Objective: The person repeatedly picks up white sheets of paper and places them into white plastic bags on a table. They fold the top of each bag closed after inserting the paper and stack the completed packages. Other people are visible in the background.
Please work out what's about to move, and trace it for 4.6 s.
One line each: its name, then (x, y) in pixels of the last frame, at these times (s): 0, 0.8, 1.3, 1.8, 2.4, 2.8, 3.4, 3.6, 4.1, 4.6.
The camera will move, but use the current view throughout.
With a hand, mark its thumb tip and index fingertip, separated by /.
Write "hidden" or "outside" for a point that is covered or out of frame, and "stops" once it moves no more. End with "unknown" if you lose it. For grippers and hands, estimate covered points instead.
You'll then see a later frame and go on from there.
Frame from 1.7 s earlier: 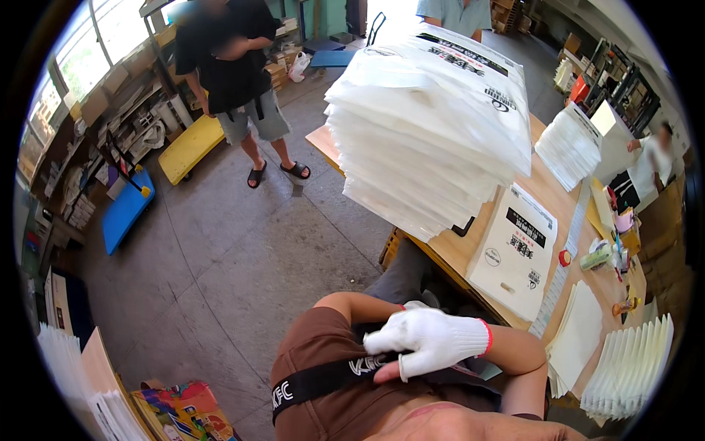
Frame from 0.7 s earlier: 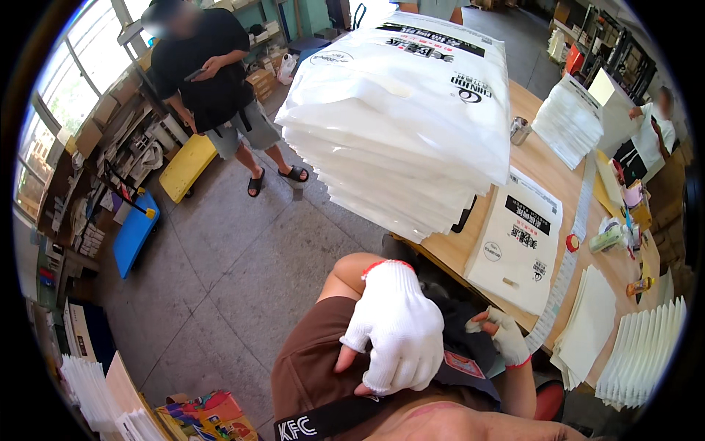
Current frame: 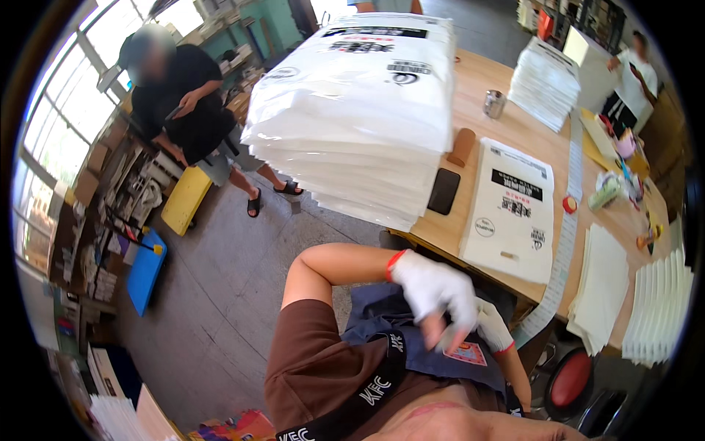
cream paper sheets: (601, 284) (604, 295) (578, 316) (559, 306) (557, 310) (527, 275) (519, 327) (514, 321) (508, 338) hidden
printed white plastic bag: (511, 209) (511, 209) (511, 209) (511, 209) (514, 214) (517, 208) (521, 228) (529, 220) (504, 251) (485, 273)
left hand: (431, 347)/(441, 348) (483, 312)/(481, 317) (546, 301)/(544, 308) (515, 340)/(529, 299) (506, 259)/(502, 253) (519, 193)/(524, 189) (535, 296)/(543, 296) (551, 297)/(557, 296) (494, 315)/(496, 313) (415, 321)/(411, 317)
right hand: (467, 310)/(459, 308) (567, 323)/(578, 318) (544, 334)/(549, 333) (535, 328)/(544, 318) (548, 326)/(550, 318) (522, 308)/(531, 303) (541, 287)/(541, 275) (528, 281)/(531, 268) (500, 324)/(513, 313) (487, 357)/(495, 359)

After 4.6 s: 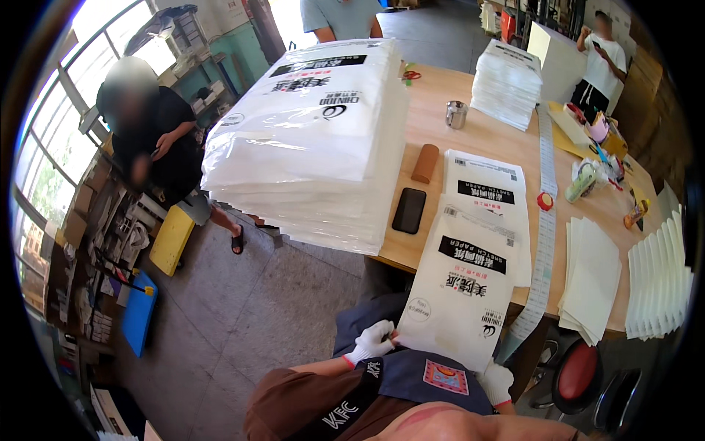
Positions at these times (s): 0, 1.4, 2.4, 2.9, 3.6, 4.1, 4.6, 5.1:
printed white plastic bag: (463, 284) (469, 257) (468, 263) (468, 256) (471, 257) (460, 288) stops
long strip of sticker labels: (545, 220) (545, 220) (540, 230) (547, 245) (548, 222) stops
left hand: (396, 340)/(391, 337) (423, 298)/(423, 300) (443, 298)/(447, 294) (513, 319)/(515, 321) (441, 289)/(440, 273) (417, 332)/(416, 329) stops
right hand: (478, 366)/(488, 367) (495, 350)/(493, 352) (525, 336)/(534, 325) (526, 344)/(533, 329) (534, 336)/(535, 332) (457, 239)/(451, 239) (448, 220)/(449, 222) (460, 220)/(462, 217)

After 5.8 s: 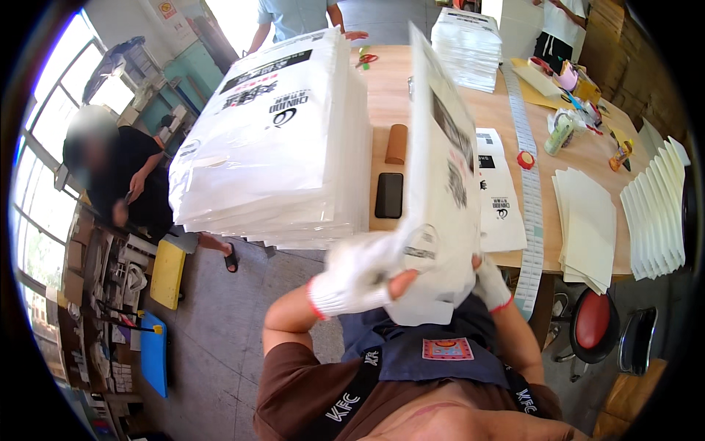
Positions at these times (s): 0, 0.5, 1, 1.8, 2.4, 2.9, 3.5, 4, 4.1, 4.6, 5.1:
printed white plastic bag: (443, 187) (254, 113) (290, 99) stops
cream paper sheets: (588, 226) (588, 226) (588, 226) (553, 269) (550, 269) (526, 271) (498, 288) (496, 201) (493, 203) hidden hidden
printed white plastic bag: (496, 187) (496, 187) (496, 187) (496, 187) (496, 187) (505, 190) (542, 184) (552, 199) (546, 201) (500, 237) (475, 263)
left hand: (411, 273)/(411, 232) (170, 150)/(170, 145) (307, 281)/(311, 277) (530, 264)/(530, 264) (516, 327)/(534, 288) (468, 230)/(468, 225) (511, 208)/(516, 202) (539, 278)/(541, 276) (531, 273)/(534, 272) (427, 318)/(435, 304) (397, 341)/(392, 343)
right hand: (474, 255)/(456, 248) (303, 95)/(326, 120) (509, 250)/(509, 245) (528, 309)/(535, 301) (536, 290)/(539, 285) (537, 292)/(541, 276) (508, 270)/(506, 275) (489, 226)/(495, 216) (483, 233)/(491, 222) (506, 306)/(510, 299) (474, 360)/(483, 361)

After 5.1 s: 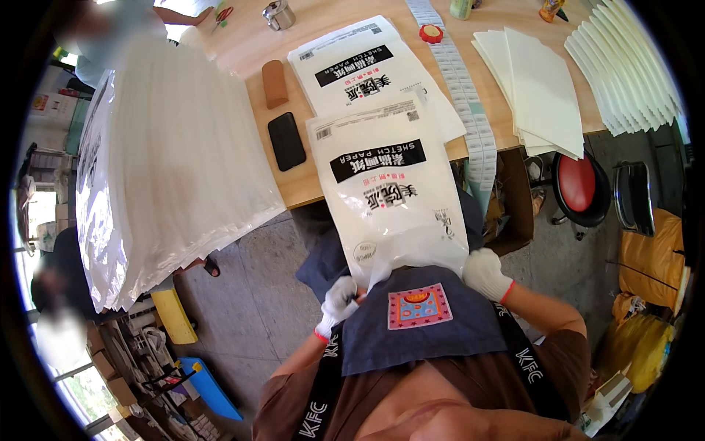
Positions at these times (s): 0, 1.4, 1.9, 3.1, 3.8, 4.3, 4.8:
printed white plastic bag: (388, 193) (385, 143) (389, 167) (393, 173) (83, 176) (90, 159) (90, 159)
left hand: (363, 289)/(358, 293) (426, 190)/(418, 174) (383, 235)/(379, 223) (371, 242)/(369, 228) (66, 296)/(54, 271) (170, 267)/(166, 259) (368, 204)/(374, 196)
right hand: (457, 273)/(468, 269) (513, 187)/(515, 185) (359, 135)/(356, 138) (428, 154)/(435, 148) (183, 96)/(196, 113) (282, 138)/(286, 151) (517, 123)/(526, 118)

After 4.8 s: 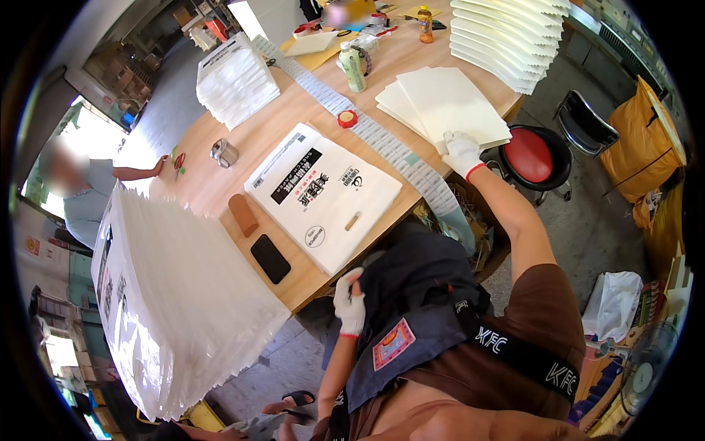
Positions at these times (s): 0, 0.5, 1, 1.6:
cream paper sheets: (452, 110) (446, 171) (433, 168) (407, 201)
left hand: (355, 282)/(357, 274) (420, 200)/(424, 199) (453, 232)/(421, 200) (348, 222)/(345, 223)
right hand: (444, 150)/(449, 140) (446, 229)/(441, 211) (444, 204)/(441, 183) (430, 221)/(421, 207)

